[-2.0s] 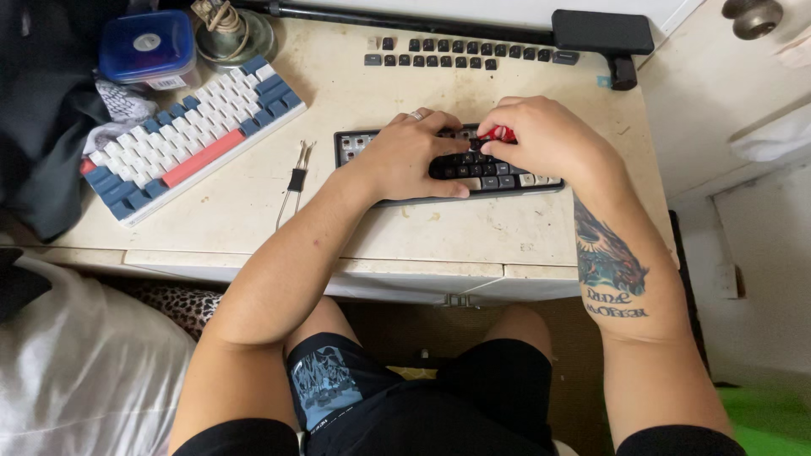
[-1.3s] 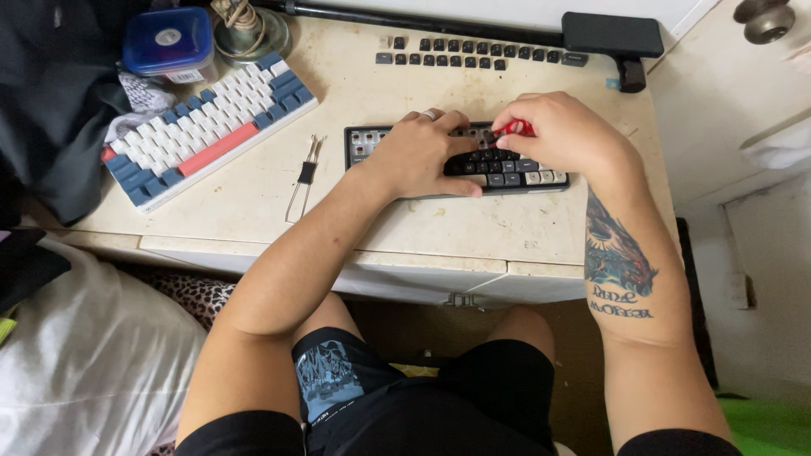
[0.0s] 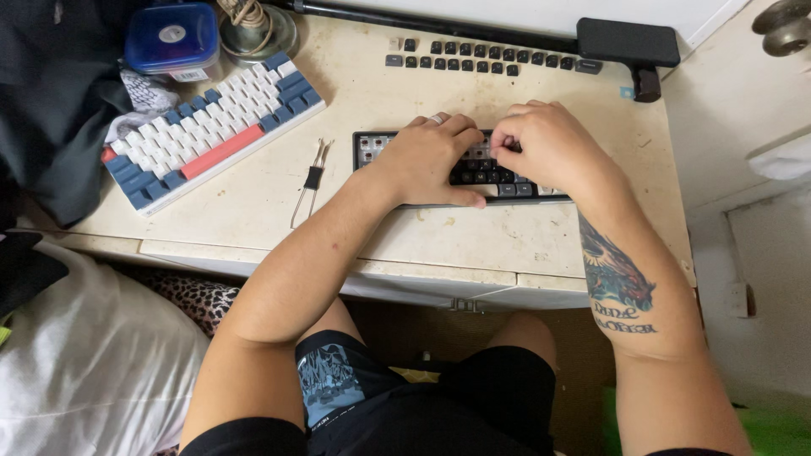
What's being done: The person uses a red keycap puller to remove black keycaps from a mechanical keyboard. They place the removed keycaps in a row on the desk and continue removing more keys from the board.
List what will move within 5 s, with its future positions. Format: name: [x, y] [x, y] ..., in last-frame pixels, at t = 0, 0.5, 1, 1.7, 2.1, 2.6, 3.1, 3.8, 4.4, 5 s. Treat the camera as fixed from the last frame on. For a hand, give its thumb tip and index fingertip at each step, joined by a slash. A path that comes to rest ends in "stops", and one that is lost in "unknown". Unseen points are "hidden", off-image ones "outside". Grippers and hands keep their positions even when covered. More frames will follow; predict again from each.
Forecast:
red keycap puller: hidden [544, 143] [518, 137] [496, 140] [496, 154] [496, 154] [496, 154] [496, 154] [498, 140] [538, 120]
black mechanical keyboard: [465, 167] [465, 167] [465, 167] [465, 167] [465, 167] [465, 167] [465, 167] [465, 167] [465, 167] [443, 163]
black keycap: hidden [525, 162] [494, 138] [472, 135] [474, 124] [524, 95] [530, 74] stops
left hand: [479, 208]/[472, 140] [492, 208]/[495, 140] [491, 152]/[486, 131] [468, 136]/[461, 125] [463, 128]/[460, 118] [494, 198]/[486, 134] [494, 199]/[488, 137] [493, 199]/[487, 135] [473, 214]/[482, 111] [472, 200]/[473, 161]
right hand: [496, 155]/[498, 148] [528, 154]/[526, 134] [498, 151]/[502, 133] [474, 148]/[479, 121] [473, 140]/[477, 117] [524, 104]/[529, 90] [532, 81]/[537, 64] [532, 73]/[532, 60] [501, 148]/[513, 134] [509, 133]/[510, 126]

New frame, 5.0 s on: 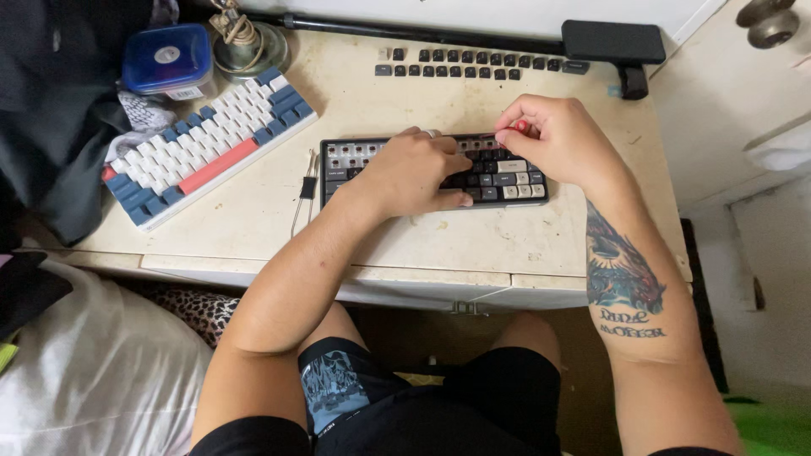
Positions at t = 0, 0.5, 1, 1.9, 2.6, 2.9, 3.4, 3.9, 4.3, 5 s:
red keycap puller: [521, 128] [507, 137] [499, 126] [496, 137] [490, 127] [493, 136] [495, 137] [491, 144] [491, 143] [488, 157]
left hand: [465, 207]/[465, 168] [468, 200]/[464, 155] [468, 201]/[464, 152] [469, 201]/[467, 152] [467, 198]/[463, 155] [468, 198]/[465, 154] [469, 197]/[465, 153] [467, 199]/[465, 156] [467, 199]/[465, 159] [467, 203]/[465, 151]
right hand: [499, 139]/[500, 131] [492, 150]/[495, 144] [482, 131]/[488, 129] [480, 149]/[489, 143] [475, 141]/[473, 119] [476, 143]/[478, 139] [476, 144]/[475, 137] [476, 152]/[475, 146] [476, 151]/[476, 144] [481, 166]/[481, 162]

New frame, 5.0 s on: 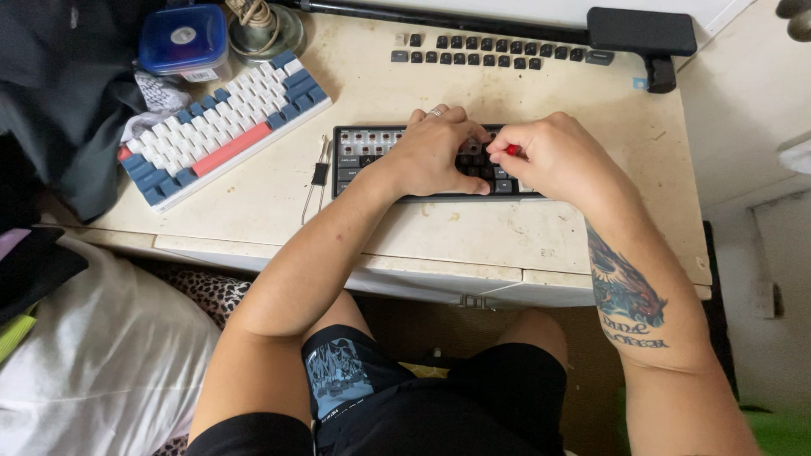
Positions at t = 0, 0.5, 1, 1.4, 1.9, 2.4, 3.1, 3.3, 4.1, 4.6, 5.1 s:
red keycap puller: [511, 149] [529, 130] [518, 126] [515, 137] [500, 141] [509, 133] hidden hidden hidden [516, 103] [516, 103]
black keycap: hidden [506, 147] [490, 136] [491, 135] [477, 135] [468, 131] [464, 136] [465, 134] hidden hidden hidden
left hand: [484, 197]/[484, 143] [493, 171]/[483, 145] [487, 149]/[483, 134] [485, 145]/[477, 135] [489, 152]/[485, 139] [489, 137]/[480, 129] [479, 145]/[470, 132] stops
right hand: [500, 159]/[499, 155] [521, 140]/[519, 122] [500, 142]/[502, 105] [496, 149]/[493, 122] [494, 157]/[493, 106] [497, 151]/[498, 124] [500, 145]/[500, 140] [509, 141]/[505, 135] [513, 125]/[506, 119] [501, 148]/[502, 142] [501, 148]/[502, 142]

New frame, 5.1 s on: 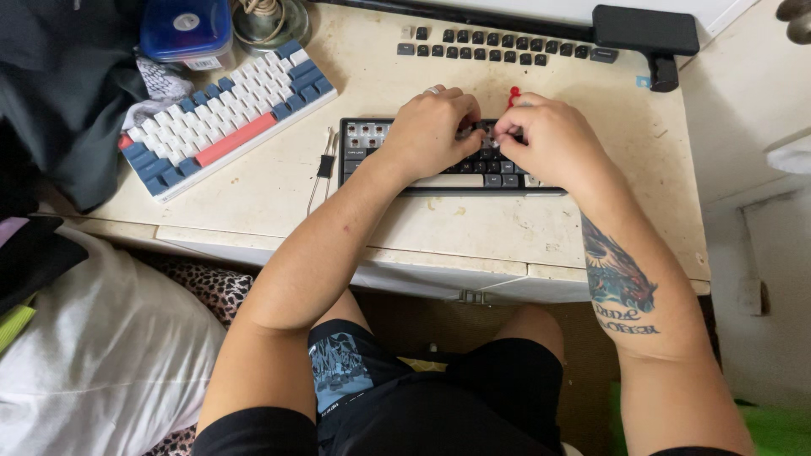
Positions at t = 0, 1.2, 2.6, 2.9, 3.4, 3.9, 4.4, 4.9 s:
small clear and white key switch: [492, 138] [488, 139] [494, 141] [487, 139] [483, 133] [483, 130] [490, 119] [489, 118]
left hand: [477, 136]/[469, 124] [478, 135]/[468, 125] [473, 135]/[465, 124] [472, 141]/[468, 126] [473, 149]/[474, 125] [482, 148]/[477, 123] [484, 128]/[483, 107] [486, 130]/[485, 111]
right hand: [502, 141]/[503, 135] [495, 146]/[500, 136] [504, 142]/[499, 134] [494, 145]/[498, 136] [491, 141]/[489, 129] [492, 133]/[491, 123] [502, 113]/[496, 110] [500, 121]/[496, 110]

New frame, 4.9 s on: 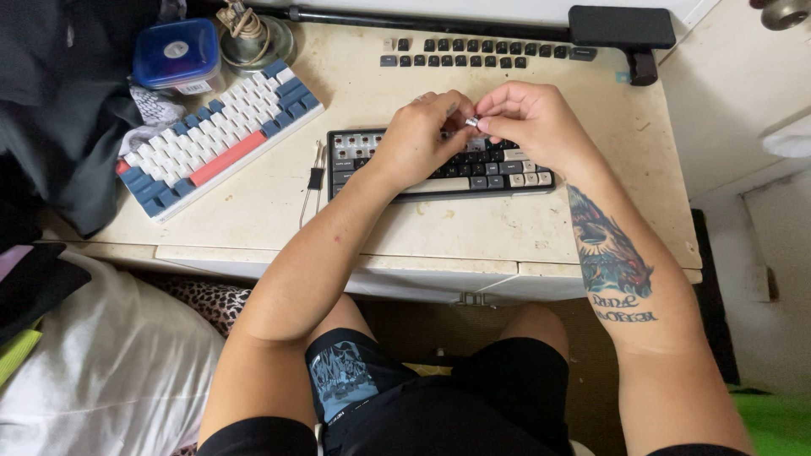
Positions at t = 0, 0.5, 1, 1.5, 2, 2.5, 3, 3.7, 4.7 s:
small clear and white key switch: [471, 122] [476, 117] [483, 125] [481, 142] [481, 143] [483, 146] hidden hidden hidden
left hand: [470, 133]/[467, 114] [464, 118]/[473, 104] [461, 144]/[466, 102] [469, 181]/[476, 116] [470, 182]/[474, 115] [471, 182]/[477, 115] [472, 183]/[477, 118] [471, 205]/[480, 109] [471, 203]/[480, 108]
right hand: [484, 124]/[479, 113] [485, 118]/[480, 107] [489, 127]/[488, 121] [486, 145]/[485, 138] [484, 147]/[484, 139] [488, 147]/[489, 144] stops

